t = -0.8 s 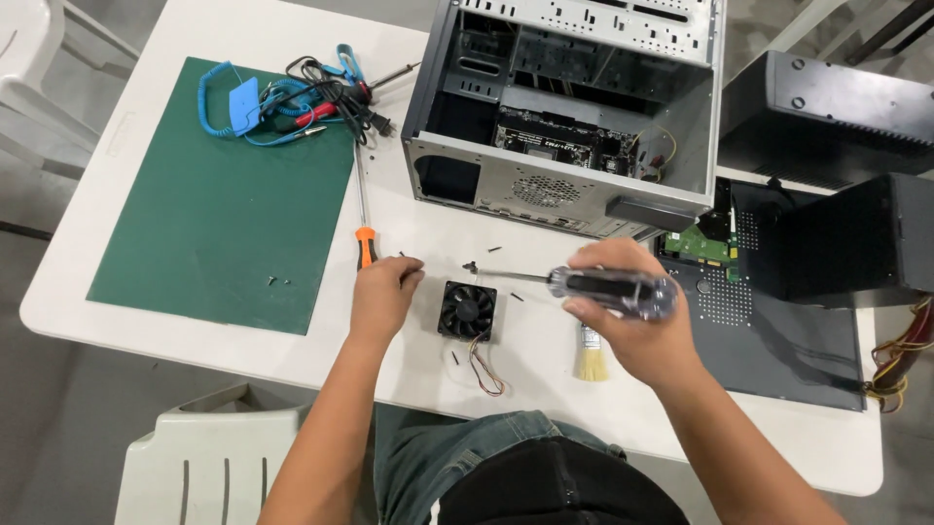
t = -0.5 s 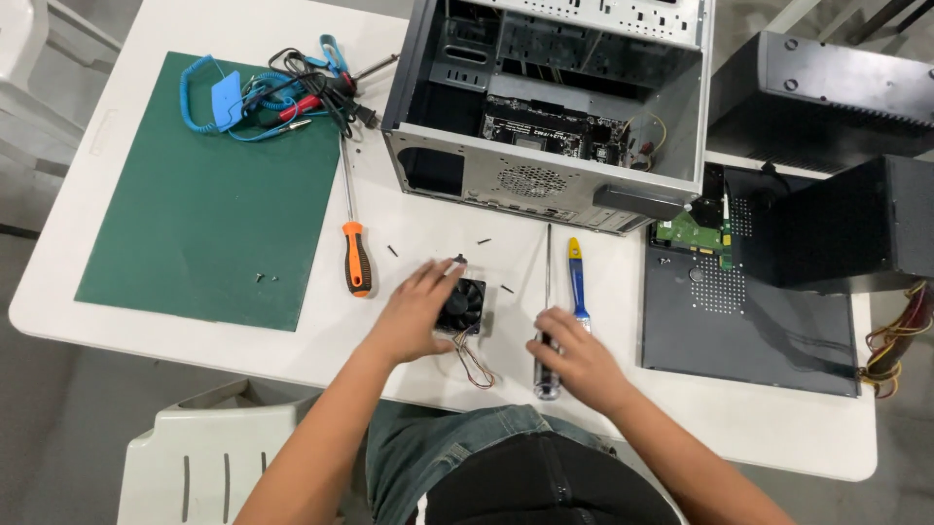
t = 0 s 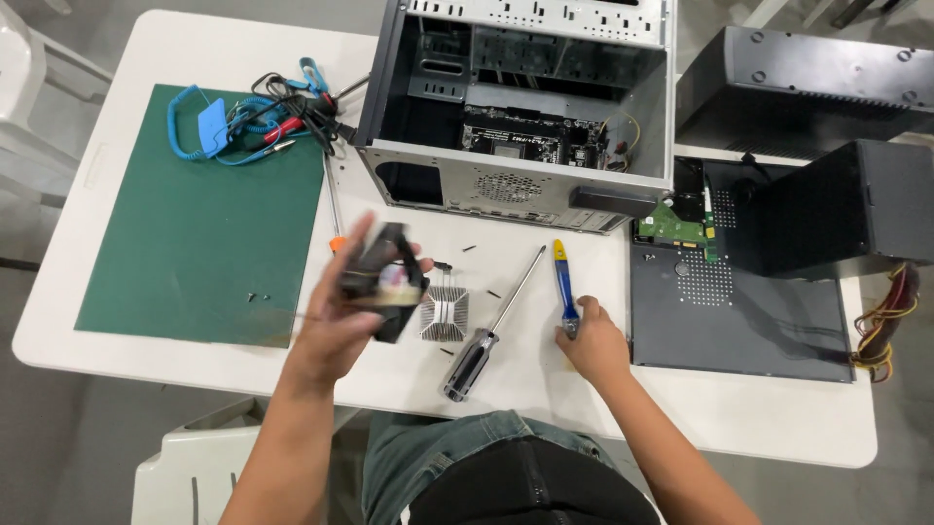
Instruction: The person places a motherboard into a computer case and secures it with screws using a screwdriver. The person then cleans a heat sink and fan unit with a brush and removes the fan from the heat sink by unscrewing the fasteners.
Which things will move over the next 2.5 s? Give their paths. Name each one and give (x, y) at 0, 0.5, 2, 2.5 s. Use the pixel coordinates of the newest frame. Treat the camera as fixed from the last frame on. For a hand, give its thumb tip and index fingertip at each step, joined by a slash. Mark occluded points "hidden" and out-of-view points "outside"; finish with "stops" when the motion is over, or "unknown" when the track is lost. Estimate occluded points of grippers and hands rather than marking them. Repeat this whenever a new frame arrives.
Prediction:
black cooling fan with wires: (384, 283) (476, 313) (459, 350) (445, 342)
left hand: (386, 329)/(373, 220) (414, 259)/(495, 250) (433, 290)/(491, 296) (427, 282)/(483, 300)
right hand: (560, 335)/(583, 307) (538, 351)/(543, 337) (482, 391)/(470, 384) (492, 377)/(475, 364)

